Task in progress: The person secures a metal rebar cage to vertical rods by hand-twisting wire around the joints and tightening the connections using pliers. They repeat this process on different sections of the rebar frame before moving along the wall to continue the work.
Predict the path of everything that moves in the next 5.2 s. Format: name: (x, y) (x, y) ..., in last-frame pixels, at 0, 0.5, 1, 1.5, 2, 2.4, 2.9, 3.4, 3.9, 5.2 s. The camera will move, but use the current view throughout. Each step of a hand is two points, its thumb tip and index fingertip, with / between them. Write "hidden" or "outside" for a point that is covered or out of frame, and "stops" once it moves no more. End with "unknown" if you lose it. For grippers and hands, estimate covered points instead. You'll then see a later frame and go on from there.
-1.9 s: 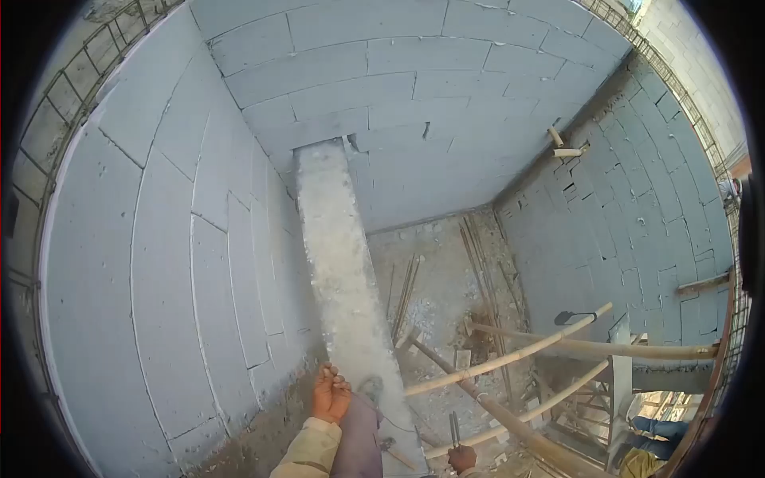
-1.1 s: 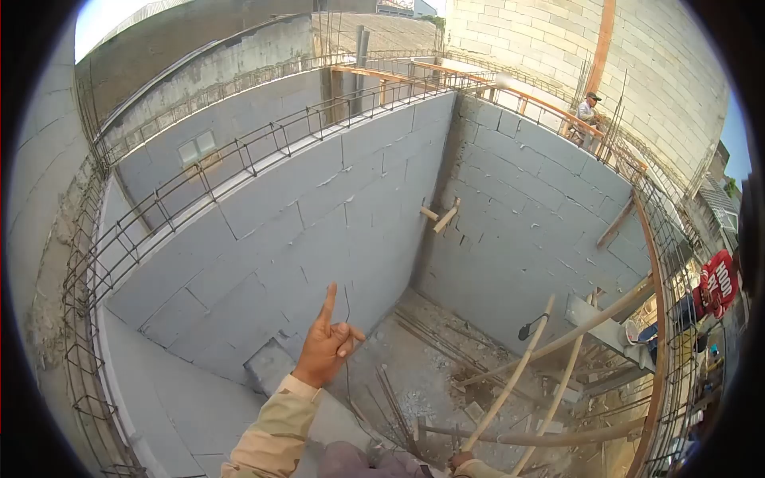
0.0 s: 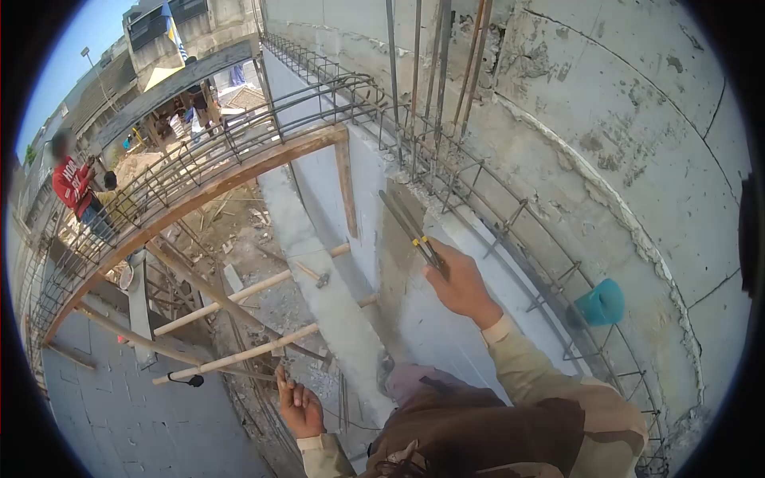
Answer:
pliers with black and yellow handles: (416, 237) (493, 188) (497, 197) (497, 197) (497, 197) hidden hidden hidden hidden hidden
thin tie wire: (305, 400) (293, 270) (327, 144) (321, 128) (350, 91) (361, 106) (364, 99) (352, 105) (346, 108) (354, 75)
left hand: (279, 385)/(277, 368) (273, 240)/(278, 228) (316, 122)/(324, 118) (316, 104)/(324, 109) (331, 58)/(336, 55) (348, 65)/(350, 65) (361, 75)/(366, 76) (357, 83)/(360, 90) (357, 80)/(359, 86) (349, 73)/(355, 74)
right hand: (425, 269)/(429, 243) (501, 209)/(510, 182) (348, 142)/(353, 131) (326, 137)/(325, 137) (350, 92)/(349, 87) (358, 102)/(360, 103) (360, 91)/(363, 92) (349, 92)/(353, 92) (344, 94)/(350, 93) (357, 70)/(359, 69)

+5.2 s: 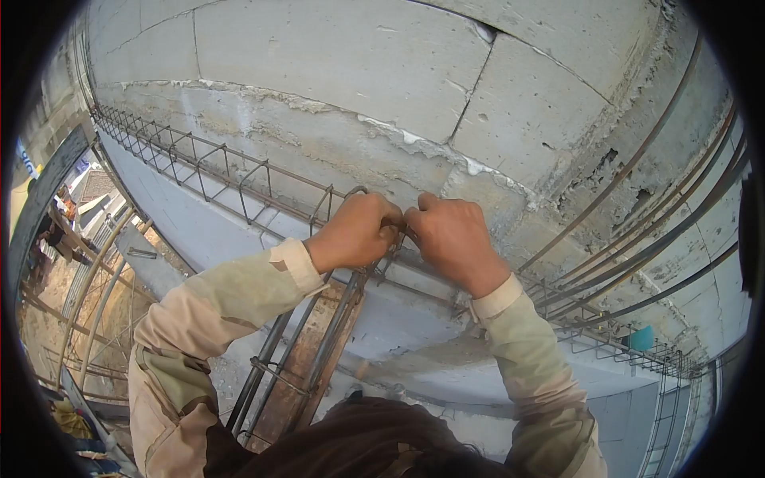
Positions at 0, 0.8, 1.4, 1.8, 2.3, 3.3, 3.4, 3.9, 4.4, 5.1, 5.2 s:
thin tie wire: (412, 239) (467, 296) (401, 311) (408, 279) (414, 279) (423, 264) (427, 275) (407, 306) (401, 280) (406, 294) (401, 287)
left hand: (392, 232)/(397, 229) (402, 252)/(401, 246) (396, 242)/(399, 231) (399, 237)/(401, 232) (400, 227)/(396, 222) (394, 259)/(405, 251) (380, 249)/(394, 236) (311, 280)/(312, 265) (318, 272)/(316, 264) (329, 269)/(322, 268) (327, 259)/(321, 266)
right hand: (421, 231)/(420, 226) (422, 211)/(423, 222) (412, 251)/(398, 250) (404, 260)/(411, 235) (400, 246)/(413, 234) (407, 224)/(419, 225) (404, 230)/(419, 230) (415, 243)/(413, 235) stops

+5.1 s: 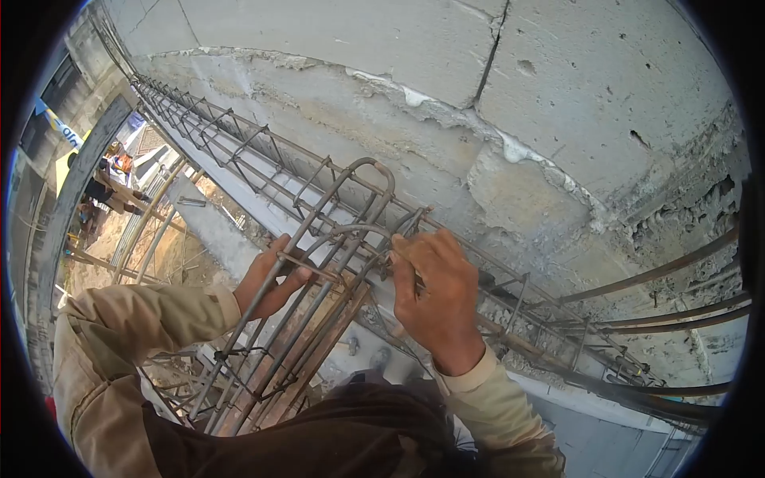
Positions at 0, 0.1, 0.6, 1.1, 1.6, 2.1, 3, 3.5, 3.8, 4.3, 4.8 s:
pliers with black and yellow handles: hidden hidden hidden hidden hidden hidden hidden hidden hidden (638, 408) (616, 375)
thin tie wire: (385, 320) (379, 312) (371, 310) (306, 346) (306, 346) (315, 337) (463, 328) (447, 354) (463, 385) (398, 365) (398, 365)
left hand: (308, 265)/(306, 260) (310, 252)/(308, 256) (313, 253)/(312, 276) (310, 255)/(309, 273) (308, 255)/(308, 276) (309, 256)/(309, 277) (303, 255)/(309, 279) (303, 255)/(309, 280) (307, 249)/(309, 277) (306, 247)/(308, 268) (306, 258)/(318, 269)
right hand: (399, 257)/(401, 252) (399, 255)/(398, 244) (414, 231)/(408, 219) (415, 299)/(420, 249) (301, 241)/(320, 189) (344, 267)/(338, 259) (425, 218)/(421, 192) (401, 243)/(398, 237) (406, 240)/(425, 231) (645, 433)/(653, 411) (638, 376)/(642, 375)

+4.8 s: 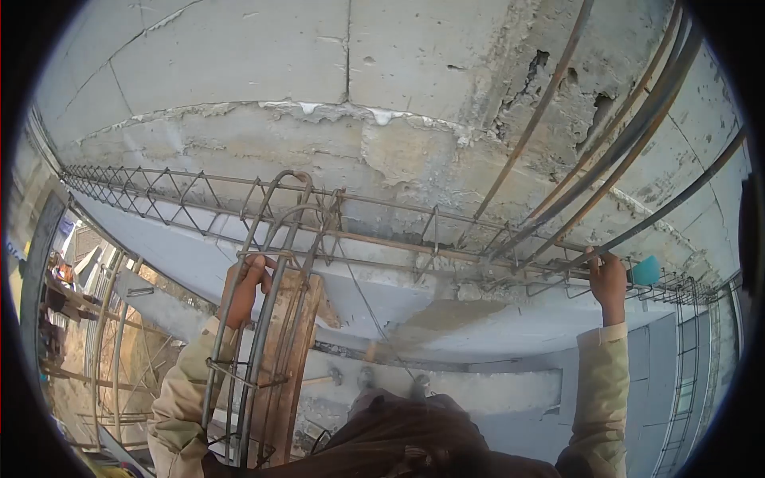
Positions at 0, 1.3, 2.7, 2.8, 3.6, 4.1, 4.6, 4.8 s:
pliers with black and yellow handles: (569, 263) (495, 70) (334, 151) (333, 151) (325, 169) (338, 177) (357, 140) (374, 141)
thin tie wire: (361, 293) (367, 276) (366, 278) (366, 279) (361, 289) (361, 295) (390, 290) (383, 287)
left hand: (260, 258)/(272, 268) (352, 298)/(349, 285) (328, 267)/(316, 242) unknown
right hand: (590, 251)/(595, 252) (529, 136)/(496, 94) (373, 139)/(303, 127) (378, 145)/(306, 127) (357, 187)/(298, 152) (344, 171)/(334, 156) (336, 157)/(327, 143) (348, 163)/(347, 147)

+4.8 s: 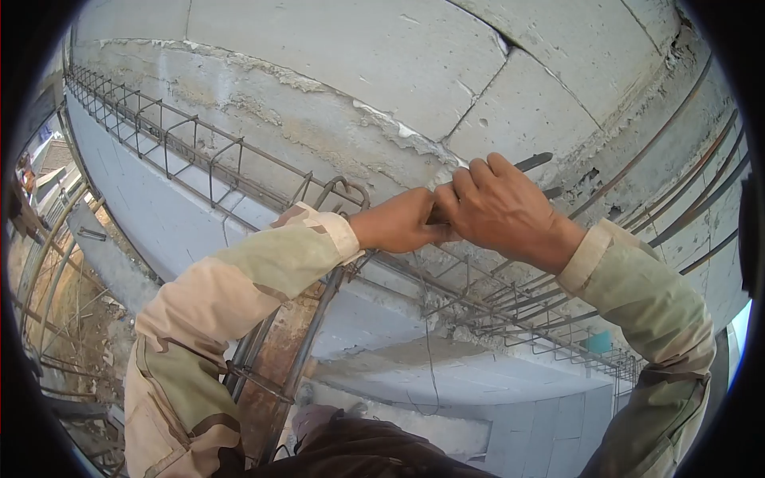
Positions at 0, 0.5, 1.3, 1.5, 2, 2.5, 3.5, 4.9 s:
pliers with black and yellow handles: (484, 197) (463, 264) (443, 292) (462, 273) (470, 213) (456, 209) (456, 278) (445, 242)
thin tie wire: (427, 317) (406, 330) (389, 292) (393, 304) (435, 293) (429, 291) (422, 292) (454, 276)
left hand: (459, 237)/(443, 231) (426, 256)/(439, 211) (393, 234)/(405, 231) (384, 230)/(399, 228) (464, 260)/(456, 239) (437, 252)/(443, 217) (441, 272)/(449, 235) (368, 228)/(390, 222)
right hand: (460, 207)/(469, 195) (477, 283)/(485, 283) (448, 315)/(451, 312) (479, 293)/(483, 287) (483, 195)/(493, 183) (490, 195)/(489, 180) (480, 285)/(475, 263) (484, 256)/(501, 260)

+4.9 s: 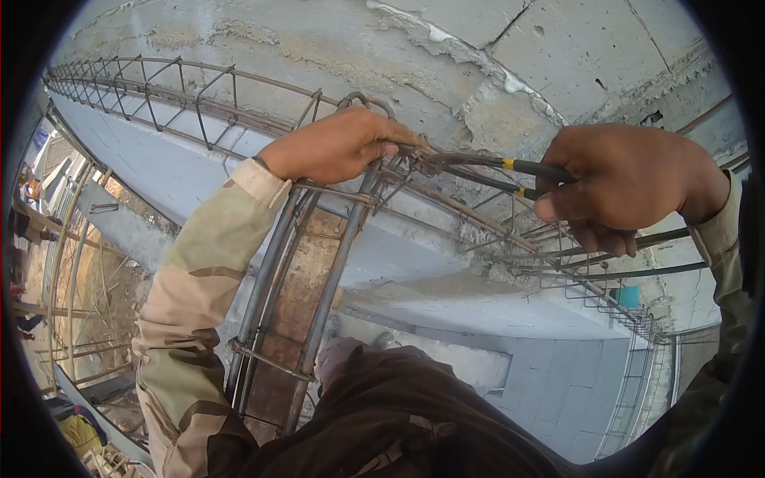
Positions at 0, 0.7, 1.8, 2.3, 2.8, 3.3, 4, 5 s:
pliers with black and yellow handles: (502, 174) (515, 189) (475, 239) (517, 139) (532, 168) (531, 163) (518, 155) (515, 196)
thin tie wire: (513, 221) (510, 223) (439, 242) (451, 57) (463, 304) (464, 298) (438, 292) (422, 270)
left hand: (397, 152)/(423, 144) (395, 149)/(427, 145) (472, 265)/(428, 233) (530, 100)/(541, 117) (502, 140)/(508, 125) (486, 129)/(493, 162) (459, 126)/(483, 140) (469, 146)/(484, 158)
right hand: (554, 200)/(571, 205) (532, 213)/(552, 215) (488, 265)/(503, 258) (577, 115)/(586, 105) (607, 187)/(609, 170) (587, 158)/(591, 150) (579, 168)/(578, 159) (532, 229)/(548, 244)

